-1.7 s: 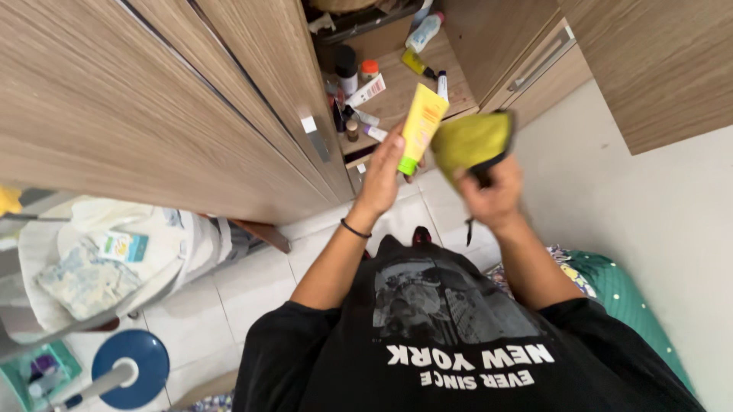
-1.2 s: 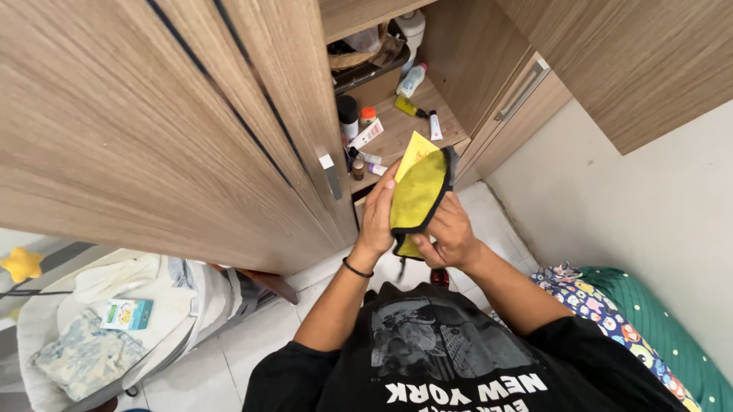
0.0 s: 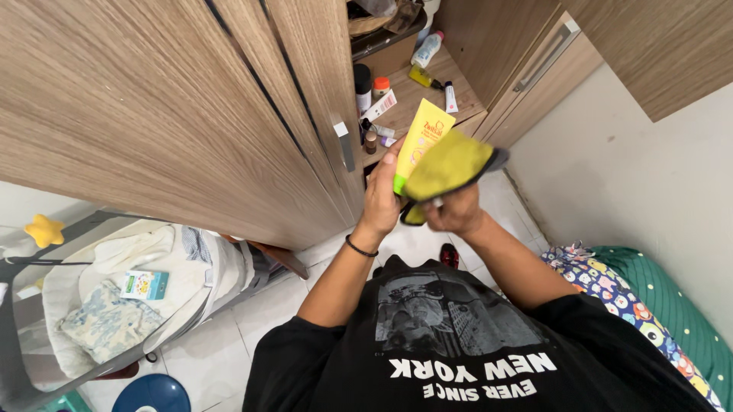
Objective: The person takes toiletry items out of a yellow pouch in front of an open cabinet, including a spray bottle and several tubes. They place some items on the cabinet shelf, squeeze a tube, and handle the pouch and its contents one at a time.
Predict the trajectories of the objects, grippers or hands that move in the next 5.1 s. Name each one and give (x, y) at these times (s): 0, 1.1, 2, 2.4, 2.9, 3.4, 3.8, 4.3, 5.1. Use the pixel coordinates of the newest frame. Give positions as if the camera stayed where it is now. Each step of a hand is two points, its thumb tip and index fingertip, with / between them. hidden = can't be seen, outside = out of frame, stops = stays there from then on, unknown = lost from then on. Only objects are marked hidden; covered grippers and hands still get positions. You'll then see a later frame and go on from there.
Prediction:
yellow tube with green cap: (421, 140) (422, 148) (427, 145) (424, 151) (404, 156) (430, 149) (427, 147) (417, 139) (415, 150)
yellow and gray cloth with black trim: (451, 168) (450, 174) (472, 162) (465, 151) (435, 181) (467, 146) (455, 149) (451, 127) (451, 132)
left hand: (389, 154)/(414, 137) (415, 166)/(419, 133) (453, 180)/(448, 139) (433, 170)/(444, 144) (380, 164)/(421, 164) (422, 176)/(418, 132) (419, 188)/(422, 130) (420, 178)/(414, 121) (419, 182)/(417, 126)
right hand: (428, 190)/(421, 169) (433, 190)/(424, 178) (433, 201)/(440, 183) (440, 167)/(456, 161) (440, 176)/(455, 171) (471, 154)/(475, 146) (435, 183)/(427, 182) (442, 154)/(434, 141) (436, 160)/(431, 144)

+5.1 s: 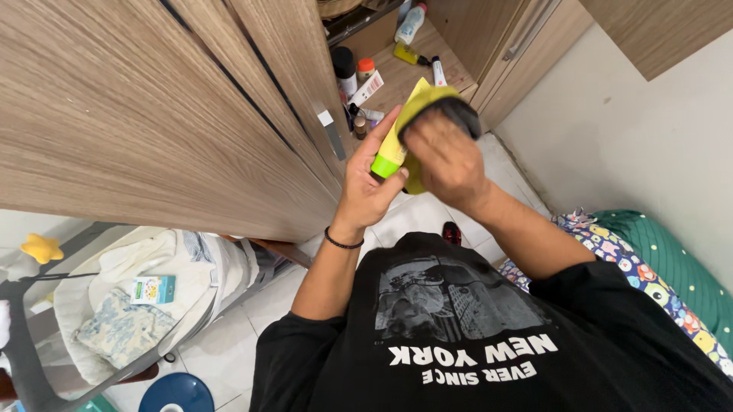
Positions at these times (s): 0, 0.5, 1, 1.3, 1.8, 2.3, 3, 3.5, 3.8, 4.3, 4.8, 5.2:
yellow tube with green cap: (396, 137) (381, 118) (397, 140) (403, 158) (405, 162) (402, 158) (397, 124) (424, 115) (389, 161) (404, 168) (402, 118) (395, 112)
yellow and gray cloth with black trim: (433, 114) (437, 141) (429, 164) (432, 186) (436, 173) (429, 174) (454, 156) (434, 132) (421, 132) (431, 118) (441, 134) (412, 146)
left hand: (404, 171)/(396, 111) (371, 163)/(370, 106) (404, 159)/(399, 122) (411, 174)/(414, 143) (416, 178)/(417, 143) (412, 172)/(410, 138) (375, 144)/(383, 117) (410, 183)/(361, 118) (411, 180)/(362, 111) (416, 173)/(377, 111) (395, 145)/(388, 111) (391, 145)/(381, 109)
right hand: (420, 145)/(411, 130) (461, 120)/(465, 95) (443, 134)/(436, 117) (444, 133)/(442, 138) (442, 141)/(441, 139) (433, 144)/(432, 136) (496, 121)/(472, 118) (417, 180)/(410, 159) (420, 195)/(404, 167) (424, 165)/(416, 148) (471, 107)/(462, 99) (412, 169)/(412, 129)

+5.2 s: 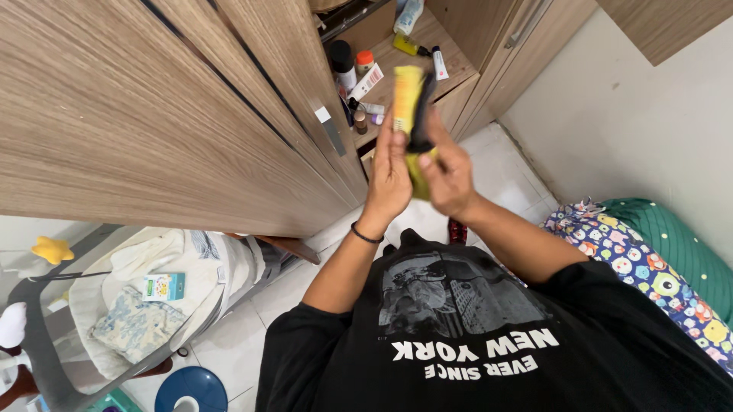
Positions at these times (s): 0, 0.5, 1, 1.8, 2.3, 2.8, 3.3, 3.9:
yellow tube with green cap: (404, 103) (404, 94) (395, 162) (398, 120) (378, 104) (396, 115) (347, 65) outside
yellow and gray cloth with black trim: (421, 137) (415, 149) (419, 149) (438, 151) (411, 169) (431, 183) (430, 99) (429, 50)
left hand: (400, 137)/(390, 100) (389, 143)/(409, 123) (382, 142)/(408, 131) (377, 135)/(407, 142) (380, 118)/(381, 113) (400, 130)/(408, 120) (359, 85)/(354, 69) outside
right hand: (421, 161)/(421, 121) (419, 162)/(411, 124) (419, 154)/(410, 116) (443, 127)/(433, 121) (417, 169)/(421, 145) (447, 149)/(450, 143) (454, 52)/(459, 37) (438, 75)/(441, 56)

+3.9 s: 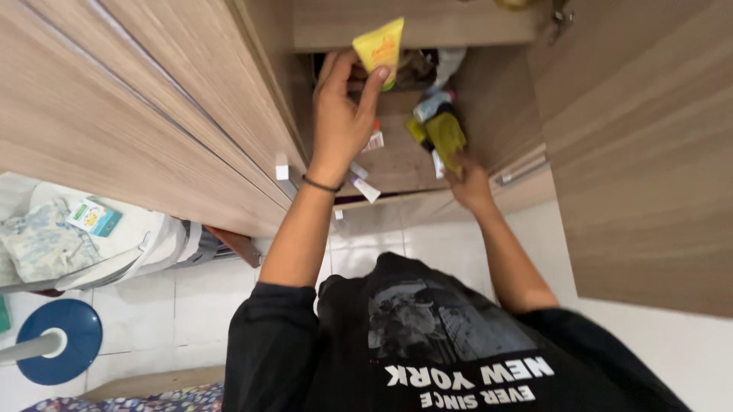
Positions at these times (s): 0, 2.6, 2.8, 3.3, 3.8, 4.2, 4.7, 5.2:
yellow and gray cloth with black trim: (446, 137) (451, 124) (451, 124) (451, 124) (451, 124) (451, 124) (443, 121) (453, 128)
small white tube with red dot and dark cap: (439, 165) (439, 165) (439, 165) (439, 165) (447, 154) (417, 172) (377, 138) (396, 106)
left hand: (383, 70)/(371, 57) outside outside (395, 136)/(397, 124) (397, 171)/(396, 157) (421, 171)/(414, 149) (377, 147)/(377, 135) (392, 123)/(400, 108)

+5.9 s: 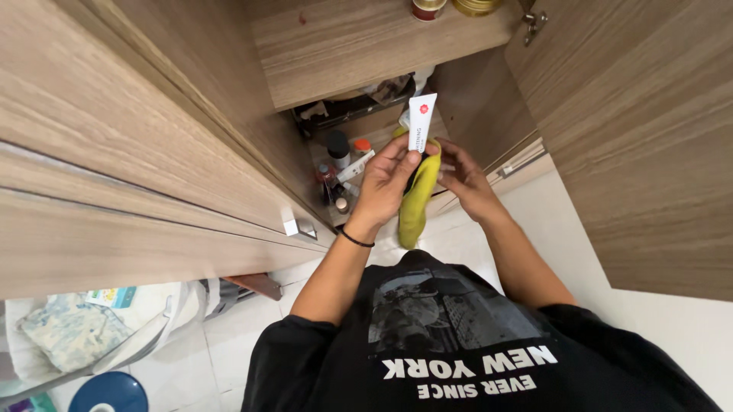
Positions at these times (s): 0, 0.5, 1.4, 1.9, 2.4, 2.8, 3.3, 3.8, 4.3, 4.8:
yellow and gray cloth with black trim: (419, 195) (440, 190) (439, 174) (415, 164) (409, 195) (412, 157) (421, 166) (417, 170) (401, 161) (399, 162)
small white tube with red dot and dark cap: (420, 122) (418, 101) (443, 150) (404, 171) (396, 183) (413, 171) (440, 153) (423, 165) (403, 163) (394, 166)
left hand: (414, 156)/(425, 138) (422, 138)/(419, 110) (422, 180)/(421, 162) (390, 199)/(388, 184) (379, 208)/(380, 193) (395, 200)/(396, 187) (429, 184)/(418, 168) (409, 193)/(390, 187) (377, 191)/(382, 185) (375, 197)/(363, 179)
right hand: (438, 176)/(437, 142) (465, 180)/(470, 177) (447, 175)/(446, 150) (420, 166)/(418, 149) (421, 168)/(412, 164) (446, 147)/(431, 151) (440, 166)/(431, 154) (428, 166)/(417, 156) (411, 163)/(400, 157) (409, 162)/(399, 148)

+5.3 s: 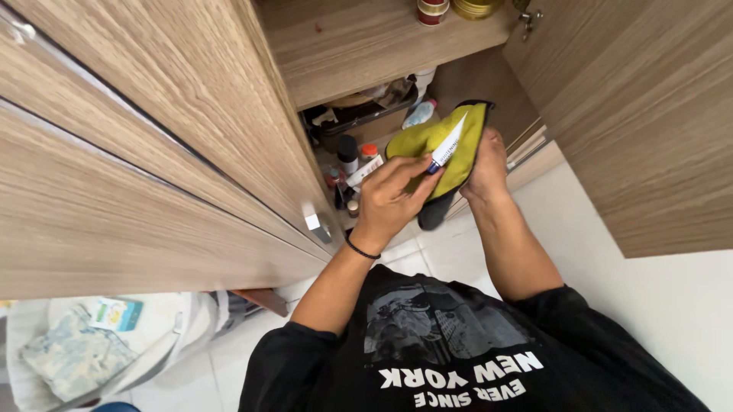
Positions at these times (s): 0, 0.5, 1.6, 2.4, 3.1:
yellow and gray cloth with black trim: (440, 154) (493, 129) (397, 163) (408, 151) (460, 199)
small white tube with red dot and dark cap: (449, 143) (499, 118) (401, 138) (431, 126) (439, 163)
left hand: (438, 172)/(429, 156) (485, 151)/(472, 135) (390, 173)/(380, 158) (407, 149)/(409, 135) (448, 160)/(452, 169)
right hand: (469, 121)/(453, 125) (519, 95)/(495, 94) (415, 153)/(410, 128) (421, 153)/(428, 128) (468, 175)/(473, 172)

